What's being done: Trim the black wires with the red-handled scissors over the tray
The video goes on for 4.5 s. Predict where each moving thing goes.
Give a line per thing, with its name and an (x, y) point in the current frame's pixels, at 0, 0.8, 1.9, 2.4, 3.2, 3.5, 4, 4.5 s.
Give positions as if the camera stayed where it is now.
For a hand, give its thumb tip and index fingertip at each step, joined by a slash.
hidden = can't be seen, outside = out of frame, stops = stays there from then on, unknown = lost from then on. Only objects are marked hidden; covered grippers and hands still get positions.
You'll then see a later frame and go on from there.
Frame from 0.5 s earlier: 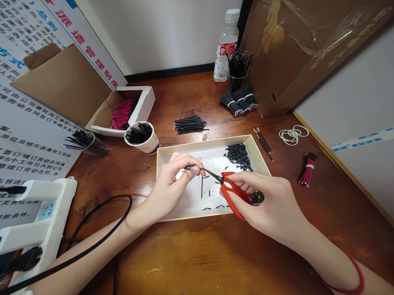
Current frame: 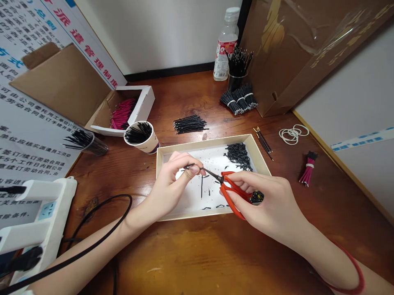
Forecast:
red-handled scissors: (229, 185) (229, 185) (229, 185) (228, 165) (228, 156) (239, 163) (226, 181) (225, 182)
short black wire: (192, 167) (191, 167) (191, 167) (191, 176) (192, 171) (190, 168) (189, 165) (188, 166)
left hand: (202, 163)/(204, 177) (202, 163)/(204, 177) (200, 163)/(204, 177) (203, 170)/(200, 166) (205, 173)/(206, 170) (204, 170)/(203, 168) stops
right hand: (228, 187)/(224, 186) (225, 187)/(223, 184) (228, 187)/(224, 183) (212, 174)/(220, 165) (202, 170)/(218, 158) (225, 168)/(236, 168) (229, 183)/(223, 180) (228, 183)/(224, 182)

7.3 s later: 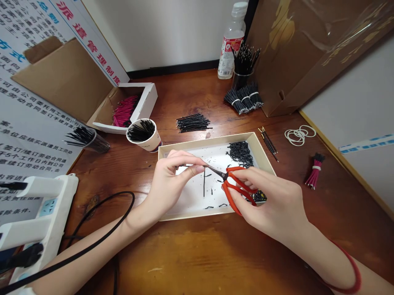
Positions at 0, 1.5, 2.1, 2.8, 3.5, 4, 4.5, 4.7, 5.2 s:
red-handled scissors: (231, 182) (232, 182) (224, 167) (242, 166) (241, 164) (285, 156) (286, 163) stops
short black wire: (192, 166) (191, 165) (194, 169) (199, 172) (196, 174) (200, 143) (197, 120) hidden hidden
left hand: (204, 166)/(208, 168) (204, 166)/(207, 168) (208, 169)/(209, 170) (208, 170)/(208, 172) (208, 172)/(206, 172) (214, 144)/(207, 155) (202, 119)/(199, 117) (203, 130)/(199, 109) (197, 121)/(196, 114)
right hand: (232, 182)/(230, 181) (232, 182)/(229, 182) (211, 172)/(220, 166) (217, 174)/(221, 177) (221, 176)/(226, 176) (253, 155)/(269, 157) (260, 161)/(267, 163) stops

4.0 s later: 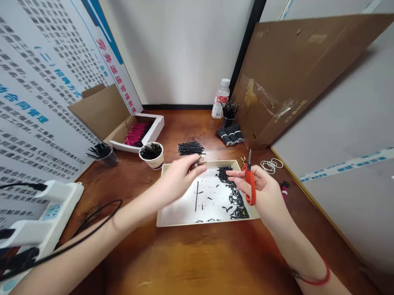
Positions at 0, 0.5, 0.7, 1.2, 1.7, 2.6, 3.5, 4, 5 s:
red-handled scissors: (250, 177) (251, 182) (252, 182) (251, 181) (250, 183) (236, 179) (224, 186) stops
short black wire: (196, 164) (194, 146) hidden hidden hidden hidden hidden hidden hidden
short black wire: (196, 201) (196, 201) (196, 201) (196, 201) (196, 201) (207, 168) (202, 168) stops
left hand: (205, 165)/(200, 173) (198, 146)/(196, 144) (198, 155)/(196, 138) (194, 147)/(193, 142) (201, 176)/(193, 167) (211, 172)/(213, 169) (207, 169)/(205, 170) stops
right hand: (230, 175)/(242, 178) (234, 179)/(241, 182) (234, 180)/(241, 181) (234, 181)/(241, 182) (235, 181)/(242, 182) (227, 180)/(235, 183) (225, 186)/(221, 186) stops

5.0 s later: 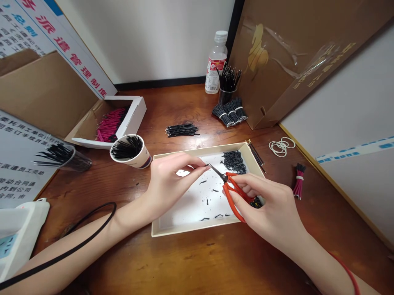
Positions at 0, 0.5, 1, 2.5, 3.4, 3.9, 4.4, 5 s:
short black wire: (198, 167) (198, 169) (198, 170) (199, 172) (200, 173) stops

